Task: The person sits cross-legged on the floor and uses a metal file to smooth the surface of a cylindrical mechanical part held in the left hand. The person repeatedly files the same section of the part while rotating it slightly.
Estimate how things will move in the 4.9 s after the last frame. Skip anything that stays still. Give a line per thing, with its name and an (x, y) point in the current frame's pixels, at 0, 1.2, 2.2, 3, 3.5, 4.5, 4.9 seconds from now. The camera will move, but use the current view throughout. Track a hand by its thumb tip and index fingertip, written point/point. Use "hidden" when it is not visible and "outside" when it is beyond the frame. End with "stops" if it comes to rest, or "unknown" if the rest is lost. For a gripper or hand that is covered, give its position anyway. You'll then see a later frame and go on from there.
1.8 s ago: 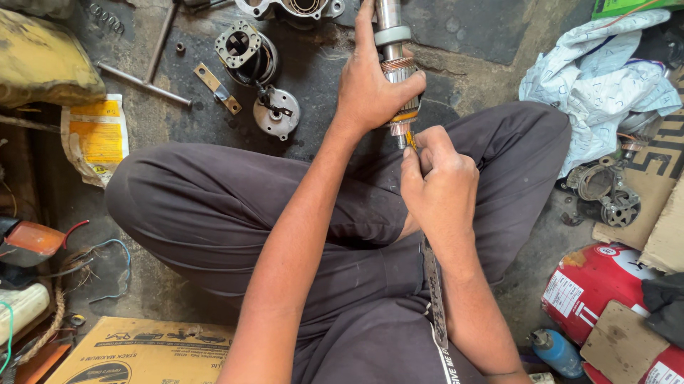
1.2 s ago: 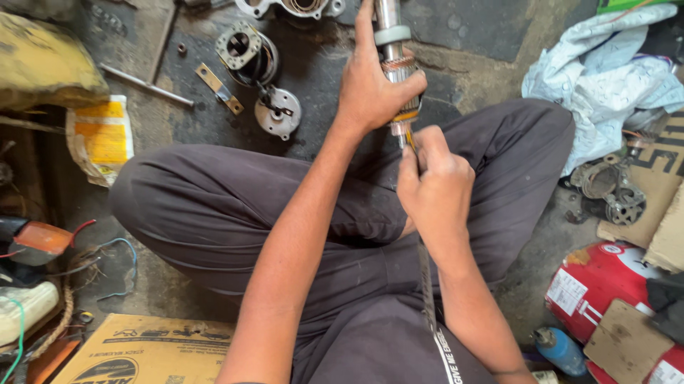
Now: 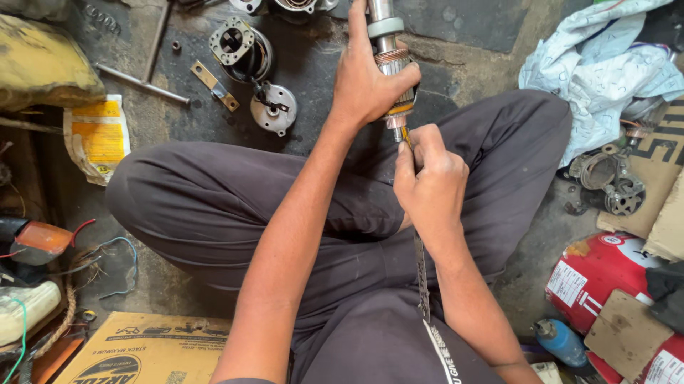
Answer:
thin metal file blade with yellow tip: (418, 233) (416, 225) (423, 229) (418, 228) (417, 229) (417, 223) (410, 216)
left hand: (412, 62)/outside (411, 62)/(375, 13) (410, 60)/(374, 10) (410, 60)/(375, 17) (410, 61)/(376, 25) (410, 60)/(376, 14) (409, 61)/(372, 6)

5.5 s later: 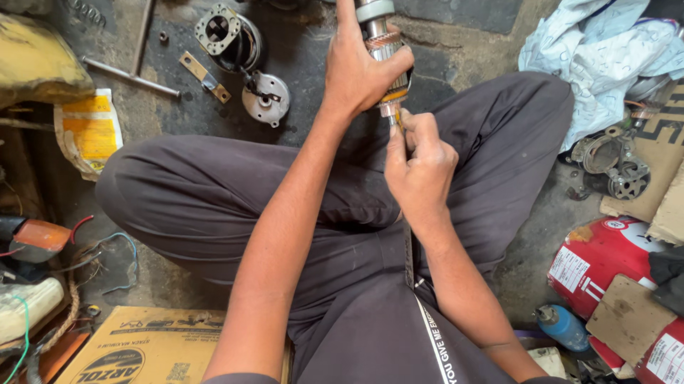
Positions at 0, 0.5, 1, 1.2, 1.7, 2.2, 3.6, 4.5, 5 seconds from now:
thin metal file blade with yellow tip: (406, 209) (407, 213) (408, 212) (405, 218) (407, 213) (419, 221) (415, 225) (415, 220) (420, 216)
left hand: (402, 51)/(365, 2) (405, 49)/outside (401, 48)/outside (404, 51)/outside (402, 50)/outside (408, 47)/outside (403, 55)/outside (401, 52)/outside (400, 50)/outside
right hand: (396, 129)/(401, 121) (399, 133)/(404, 126) (397, 127)/(405, 118) (394, 131)/(402, 128) (396, 127)/(404, 119) (403, 146)/(413, 140) (395, 120)/(402, 117) (396, 124)/(404, 124) (412, 135)/(422, 127)

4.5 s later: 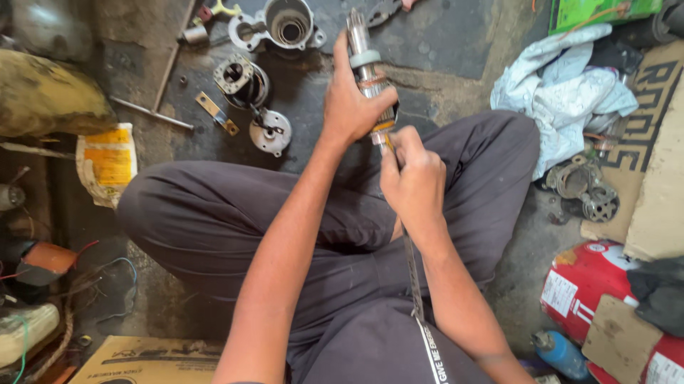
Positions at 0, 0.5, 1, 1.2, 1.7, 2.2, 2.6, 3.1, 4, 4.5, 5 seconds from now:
left hand: (390, 90)/(347, 25) (389, 89)/(344, 24) (392, 91)/(347, 27) (391, 91)/(346, 26) (391, 90)/(346, 27) (388, 90)/(346, 31) (389, 89)/(346, 28) (392, 88)/(352, 31) (391, 86)/(348, 27) (389, 91)/(354, 40) (392, 86)/(350, 24)
right hand: (387, 149)/(395, 149) (402, 159)/(411, 152) (393, 155)/(396, 149) (392, 156)/(395, 150) (392, 155)/(395, 151) (388, 145)/(395, 146) (402, 154)/(412, 144) (394, 153)/(396, 144) (393, 149)/(396, 144) (390, 155)/(395, 150) (392, 146)/(396, 142)

